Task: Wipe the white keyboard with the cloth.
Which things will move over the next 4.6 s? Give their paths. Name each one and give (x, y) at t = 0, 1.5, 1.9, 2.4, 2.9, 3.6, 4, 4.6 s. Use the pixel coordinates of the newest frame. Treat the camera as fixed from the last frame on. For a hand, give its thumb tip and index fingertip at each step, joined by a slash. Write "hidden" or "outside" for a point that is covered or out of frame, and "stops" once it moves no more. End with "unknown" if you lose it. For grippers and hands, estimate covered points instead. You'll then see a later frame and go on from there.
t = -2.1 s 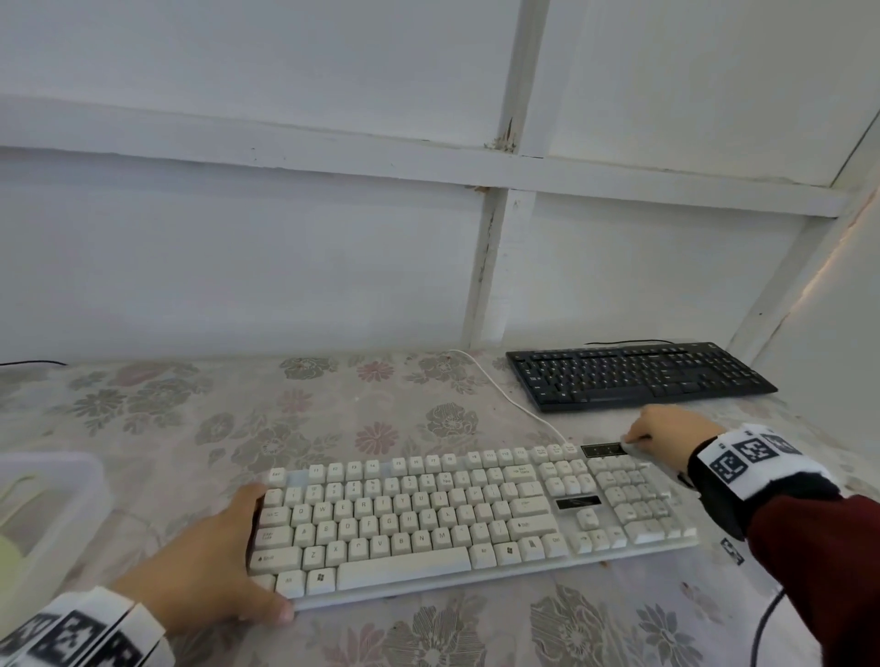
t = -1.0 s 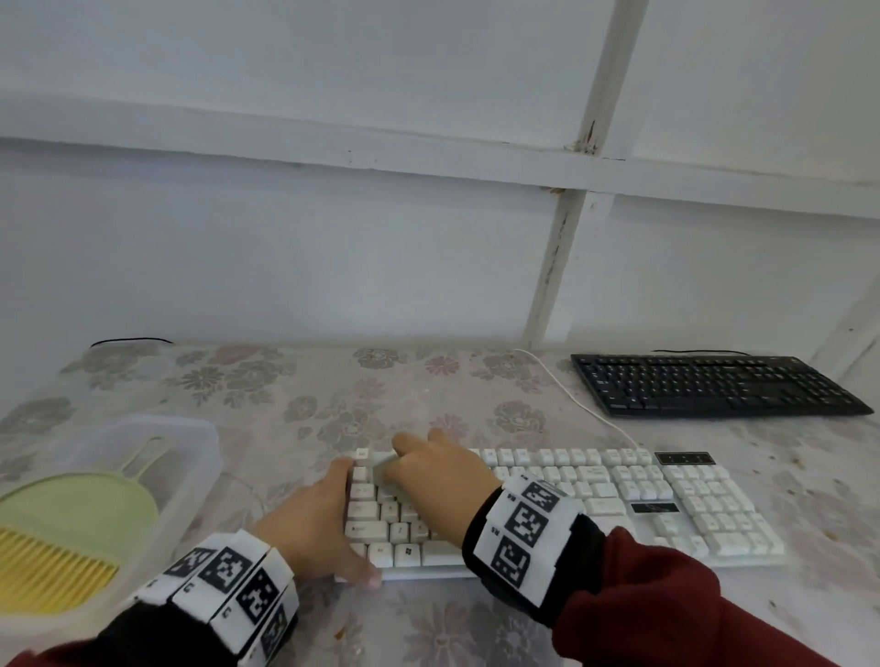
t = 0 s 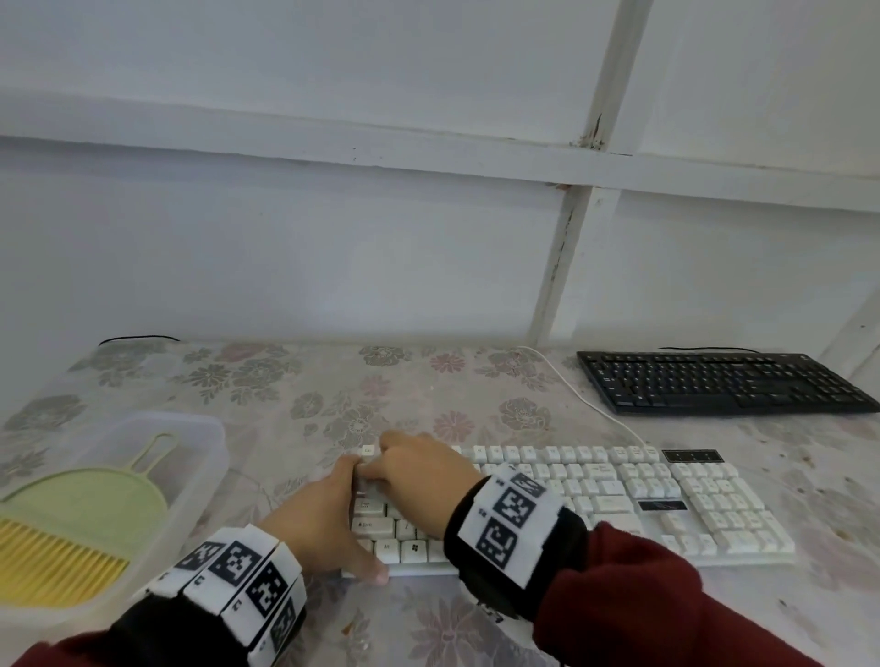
small grey cloth: (369, 481) (504, 466) (527, 467) (604, 468) (534, 470) (510, 460) (565, 468) (630, 475)
right hand: (380, 472)/(367, 481) (503, 445)/(490, 451) (536, 456)/(527, 469) (600, 452)/(585, 457) (534, 458)/(529, 469) (505, 447)/(498, 449) (569, 455)/(548, 453) (630, 460)/(610, 464)

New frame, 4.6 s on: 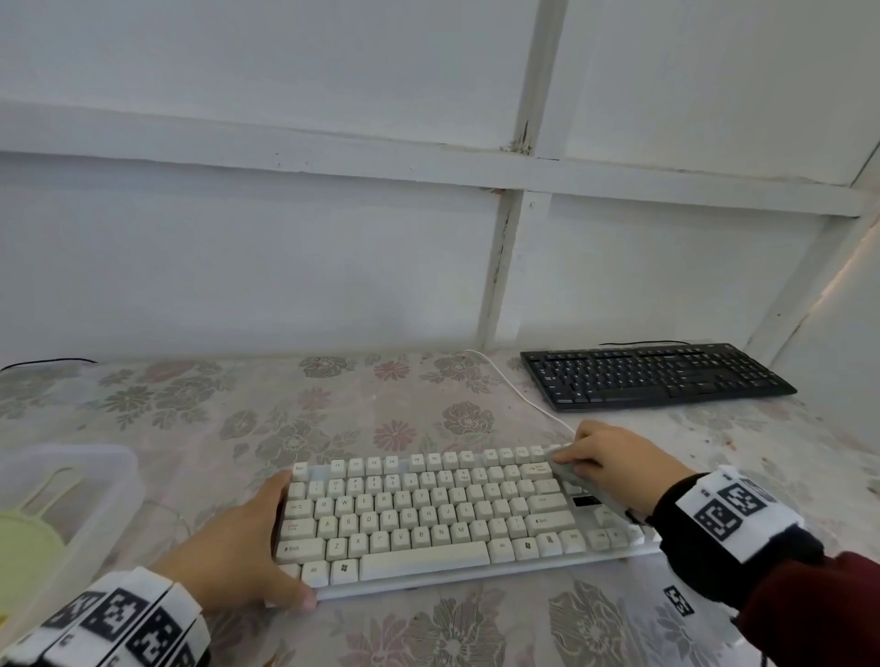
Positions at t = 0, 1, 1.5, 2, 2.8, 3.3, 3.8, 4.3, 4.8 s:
small grey cloth: (565, 472) (574, 470) (597, 456) (626, 454) (638, 451) (645, 450) (620, 449) (294, 513) (375, 504)
right hand: (564, 457)/(547, 462) (573, 461)/(554, 454) (595, 444)/(577, 439) (622, 442)/(607, 439) (636, 440)/(616, 435) (639, 437)/(622, 432) (603, 433)/(594, 437) (293, 494)/(285, 503) (372, 483)/(371, 497)

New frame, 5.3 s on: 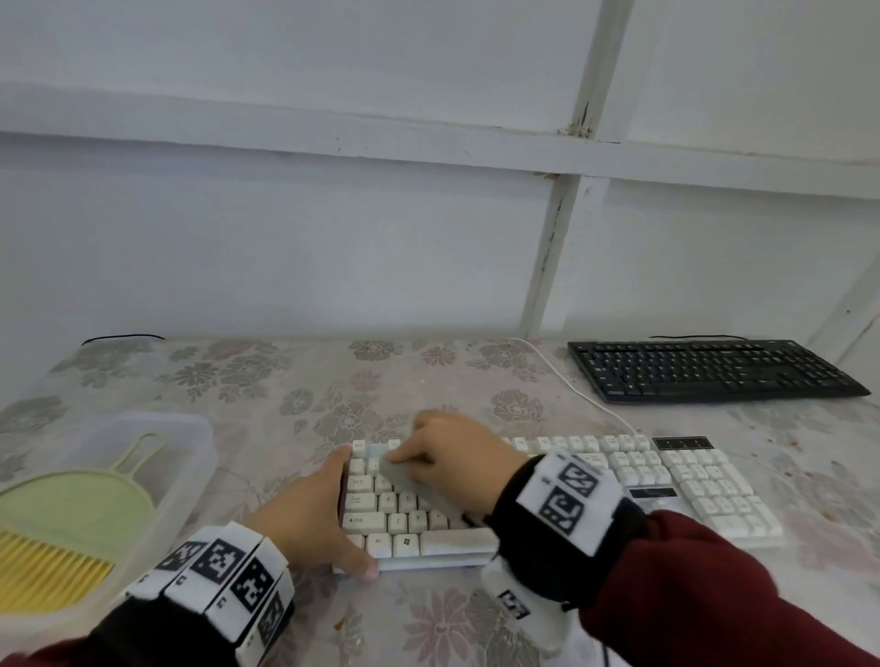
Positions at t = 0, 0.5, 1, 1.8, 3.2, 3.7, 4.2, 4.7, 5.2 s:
small grey cloth: (397, 473) (438, 483) (380, 484) (514, 486) (523, 485) (606, 480) (541, 477) (595, 479) (645, 459)
right hand: (387, 455)/(391, 464) (435, 466)/(429, 475) (369, 465)/(369, 475) (507, 462)/(491, 457) (518, 467)/(505, 474) (598, 456)/(580, 454) (531, 462)/(531, 472) (585, 464)/(569, 464) (633, 443)/(637, 460)

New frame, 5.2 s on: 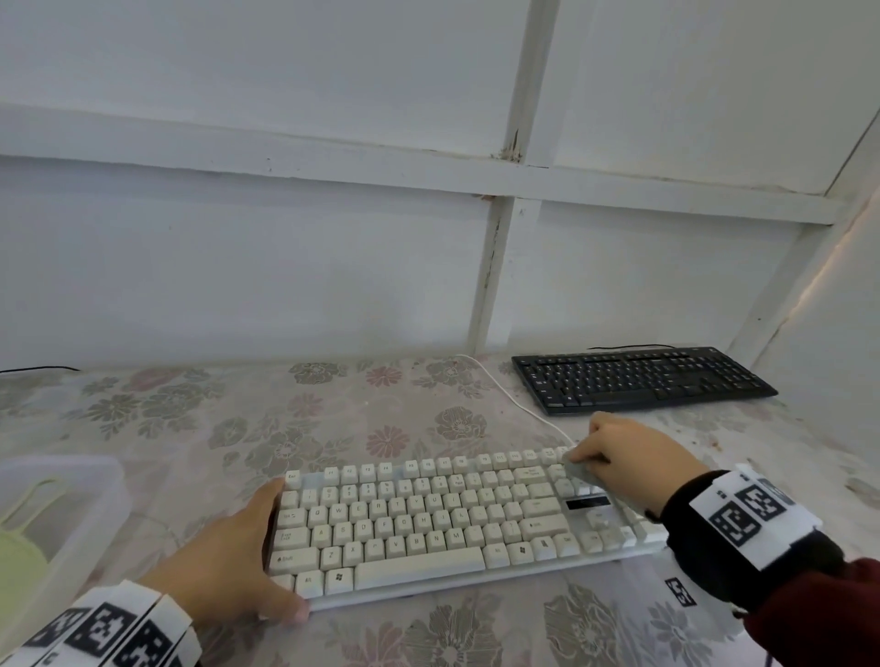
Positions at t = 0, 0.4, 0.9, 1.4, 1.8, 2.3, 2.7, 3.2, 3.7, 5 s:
small grey cloth: (579, 470) (580, 491) (600, 471) (605, 483) (581, 493) (614, 484) (650, 479) (623, 486) (665, 476) (320, 519)
left hand: (320, 618)/(299, 473) (316, 636)/(300, 475) (314, 614)/(296, 470) (318, 633)/(298, 473) (316, 631)/(301, 472) (321, 621)/(300, 470) (316, 635)/(305, 474) (324, 621)/(304, 470) (318, 643)/(303, 475) (315, 613)/(298, 473)
right hand: (567, 455)/(572, 471) (568, 479)/(560, 479) (587, 458)/(585, 466) (594, 470)/(589, 471) (575, 478)/(559, 474) (612, 470)/(598, 468) (645, 468)/(631, 470) (622, 474)/(604, 472) (663, 461)/(647, 462) (319, 497)/(305, 501)

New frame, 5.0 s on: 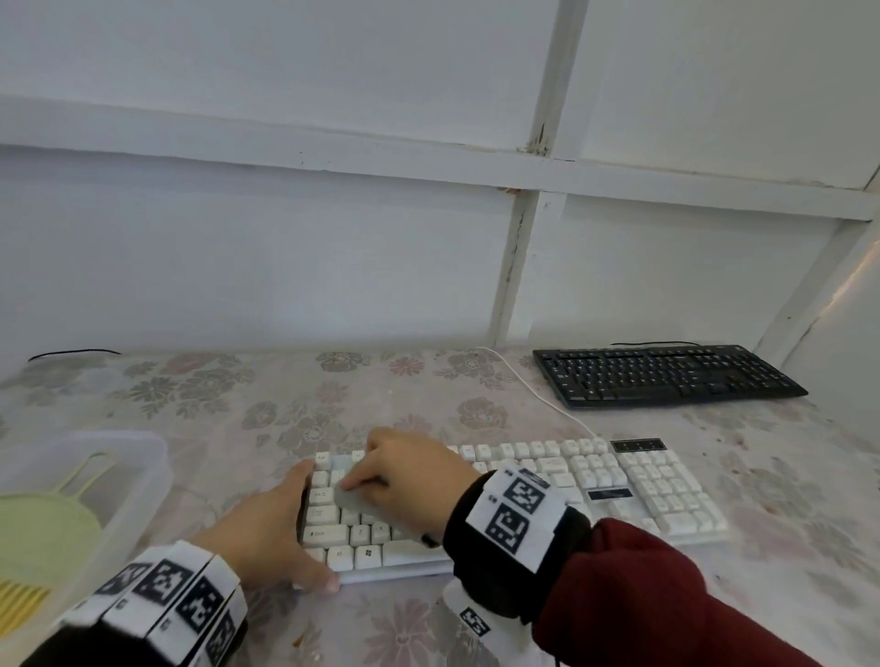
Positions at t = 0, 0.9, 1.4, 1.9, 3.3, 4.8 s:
small grey cloth: (351, 498) (455, 505) (321, 524) (448, 504) (518, 506) (491, 507)
right hand: (350, 476)/(336, 481) (442, 478)/(431, 485) (330, 507)/(306, 509) (432, 478)/(417, 478) (518, 489)/(495, 481) (489, 491)/(469, 485)

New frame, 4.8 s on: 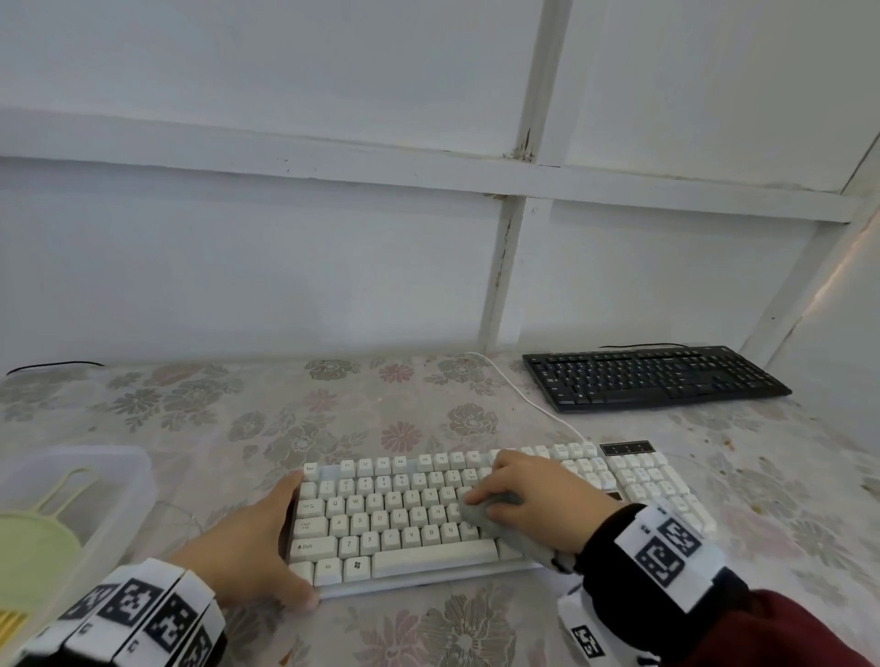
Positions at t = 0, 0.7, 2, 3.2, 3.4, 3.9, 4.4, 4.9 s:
small grey cloth: (481, 514) (592, 509) (607, 502) (634, 499) (642, 480) (650, 495) (681, 490) (635, 497)
right hand: (479, 498)/(459, 492) (582, 485)/(564, 487) (592, 482)/(587, 490) (621, 478)/(615, 485) (627, 466)/(628, 483) (642, 480)/(629, 479) (677, 475)/(666, 477) (625, 480)/(616, 480)

